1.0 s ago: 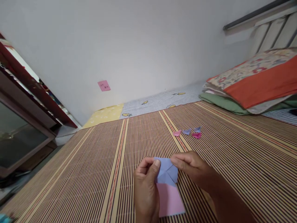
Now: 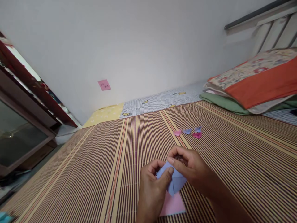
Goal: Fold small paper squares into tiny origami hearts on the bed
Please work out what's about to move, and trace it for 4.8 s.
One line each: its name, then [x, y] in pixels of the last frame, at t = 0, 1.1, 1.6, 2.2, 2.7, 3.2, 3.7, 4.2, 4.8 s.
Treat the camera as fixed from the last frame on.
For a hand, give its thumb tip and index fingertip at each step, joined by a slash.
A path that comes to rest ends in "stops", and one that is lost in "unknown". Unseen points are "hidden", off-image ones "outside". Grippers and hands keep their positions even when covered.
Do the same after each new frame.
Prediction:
blue origami paper: [172, 178] [176, 172] [174, 174] [169, 172] [168, 170] [164, 167] [157, 166] [160, 165] [174, 169]
left hand: [174, 167]/[172, 172] [168, 165]/[167, 173] [174, 167]/[170, 173] [176, 169]/[173, 167] [175, 167]/[174, 167] [166, 164]/[166, 164] [162, 160]/[161, 158] [166, 161]/[164, 162] [175, 163]/[176, 167]
right hand: [167, 158]/[170, 165] [173, 150]/[178, 159] [171, 152]/[175, 161] [169, 151]/[173, 160] [167, 151]/[172, 160] [167, 150]/[168, 160] [163, 163]/[169, 169] [167, 157]/[164, 152] [173, 150]/[176, 157]

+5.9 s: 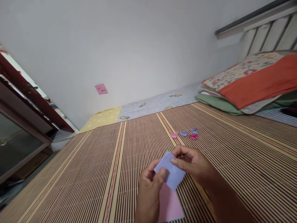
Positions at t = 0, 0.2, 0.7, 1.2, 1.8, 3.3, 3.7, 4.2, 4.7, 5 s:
blue origami paper: [170, 170] [169, 177] [166, 180] [152, 176] [155, 167] [155, 159] [156, 159] [156, 158] [155, 162] [153, 163]
left hand: [161, 163]/[165, 161] [166, 166]/[169, 166] [163, 166]/[166, 172] [150, 164]/[152, 169] [151, 161]/[158, 166] [155, 164]/[151, 161] [154, 166]/[150, 160] [151, 164]/[149, 160] [152, 162]/[149, 166] [149, 163]/[147, 164]
right hand: [170, 160]/[172, 162] [167, 164]/[170, 166] [166, 161]/[164, 162] [161, 177]/[150, 180] [159, 164]/[163, 173] [162, 156]/[165, 164] [164, 155]/[165, 162] [163, 155]/[165, 163] [160, 158]/[164, 167] [157, 161]/[163, 170]

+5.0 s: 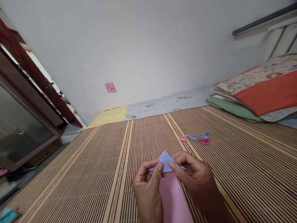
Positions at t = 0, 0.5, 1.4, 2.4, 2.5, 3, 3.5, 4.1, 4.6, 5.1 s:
blue origami paper: [166, 164] [166, 165] [166, 167] [169, 168] [169, 168] [164, 165] [162, 166] [170, 178] [175, 170] [176, 169]
left hand: [161, 162]/[158, 163] [163, 164]/[160, 168] [165, 163]/[161, 163] [168, 165]/[168, 168] [167, 164]/[167, 168] [159, 162]/[158, 164] [157, 161]/[156, 164] [173, 168]/[172, 176] [175, 170]/[173, 174] [160, 163]/[168, 180]
right hand: [170, 162]/[177, 172] [172, 162]/[178, 170] [171, 163]/[177, 173] [171, 163]/[179, 175] [170, 164]/[177, 174] [166, 166]/[171, 175] [168, 164]/[173, 178] [171, 164]/[174, 174] [177, 156]/[180, 168] [180, 155]/[182, 166]

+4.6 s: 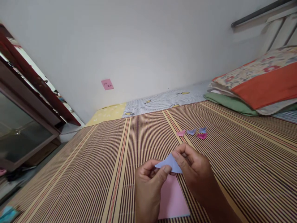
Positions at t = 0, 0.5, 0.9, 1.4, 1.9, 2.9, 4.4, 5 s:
blue origami paper: [170, 165] [171, 164] [170, 163] [170, 163] [172, 163] [161, 159] [174, 170] [179, 166]
left hand: [170, 164]/[168, 169] [156, 159]/[164, 175] [182, 169]/[177, 163] [175, 164]/[176, 170] [162, 160]/[171, 177] [160, 158]/[164, 169] [179, 166]/[176, 185] [181, 167]/[184, 180]
right hand: [173, 151]/[175, 162] [175, 150]/[177, 161] [176, 151]/[178, 162] [175, 150]/[178, 161] [175, 150]/[178, 160] [167, 163]/[168, 167] [173, 162]/[176, 166] [178, 152]/[184, 164]

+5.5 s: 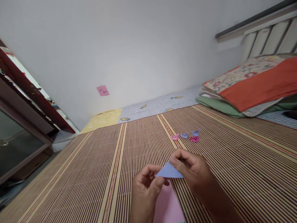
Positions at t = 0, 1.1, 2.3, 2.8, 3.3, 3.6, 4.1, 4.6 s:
blue origami paper: [169, 172] [167, 175] [154, 169] [149, 167] [166, 177] [168, 179] [167, 170] [164, 170]
left hand: [166, 172]/[167, 178] [164, 169]/[170, 183] [155, 167]/[156, 176] [151, 165]/[152, 174] [165, 171]/[163, 184] [158, 169]/[157, 186] [161, 172]/[154, 160] [161, 171]/[156, 166]
right hand: [168, 157]/[173, 169] [164, 160]/[168, 174] [165, 160]/[165, 168] [169, 154]/[170, 165] [163, 162]/[168, 172] [164, 163]/[170, 173] [165, 153]/[165, 164] [164, 152]/[164, 166]

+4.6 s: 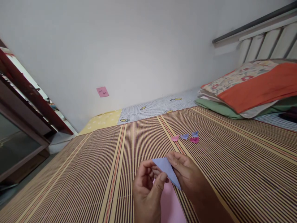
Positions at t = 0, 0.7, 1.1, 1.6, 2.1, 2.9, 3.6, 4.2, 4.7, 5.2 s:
blue origami paper: [167, 169] [160, 167] [156, 164] [159, 171] [160, 170] [157, 166] [156, 164] [156, 164] [161, 173] [164, 167]
left hand: [164, 170]/[159, 165] [159, 167]/[158, 173] [155, 164]/[156, 170] [155, 166]/[157, 171] [154, 167]/[151, 162] [155, 173]/[149, 166] [153, 166]/[149, 165] [153, 165]/[153, 167] [156, 164]/[157, 168] [158, 165]/[153, 165]
right hand: [166, 152]/[167, 166] [165, 153]/[165, 164] [163, 157]/[165, 168] [163, 159]/[163, 170] [162, 160]/[166, 162] [166, 170]/[163, 162] [161, 163]/[162, 162] [160, 162]/[158, 162] [159, 160]/[157, 164] [164, 157]/[160, 159]

